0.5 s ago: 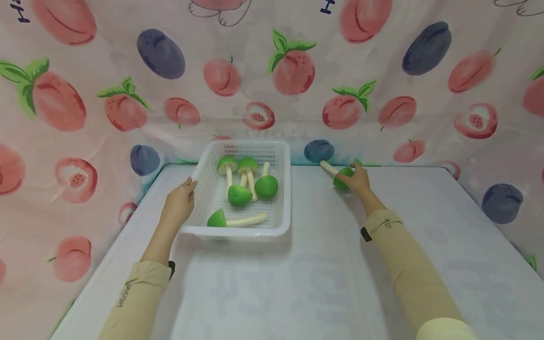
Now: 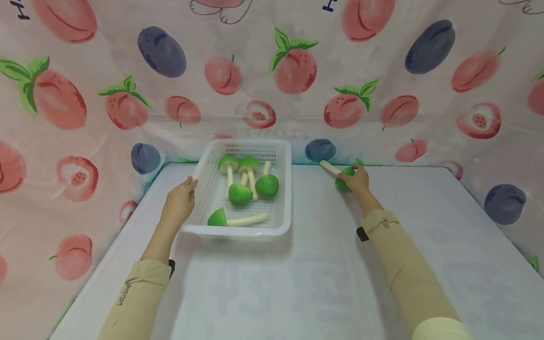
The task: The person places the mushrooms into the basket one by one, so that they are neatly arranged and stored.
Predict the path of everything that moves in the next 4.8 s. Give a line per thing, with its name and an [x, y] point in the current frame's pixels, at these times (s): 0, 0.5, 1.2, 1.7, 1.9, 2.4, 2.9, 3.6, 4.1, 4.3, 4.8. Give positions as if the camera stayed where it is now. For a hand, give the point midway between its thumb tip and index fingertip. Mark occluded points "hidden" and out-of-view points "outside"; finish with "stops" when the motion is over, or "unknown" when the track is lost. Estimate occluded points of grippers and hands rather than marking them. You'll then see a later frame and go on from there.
green-capped toy mushroom with white stem: [339, 176] [337, 171] [319, 166] [307, 165] [298, 166] [277, 174] [263, 185] [254, 196] [252, 201] stops
right hand: [348, 169] [347, 166] [330, 161] [315, 158] [306, 160] [285, 166] [271, 178] [260, 190] [259, 197] stops

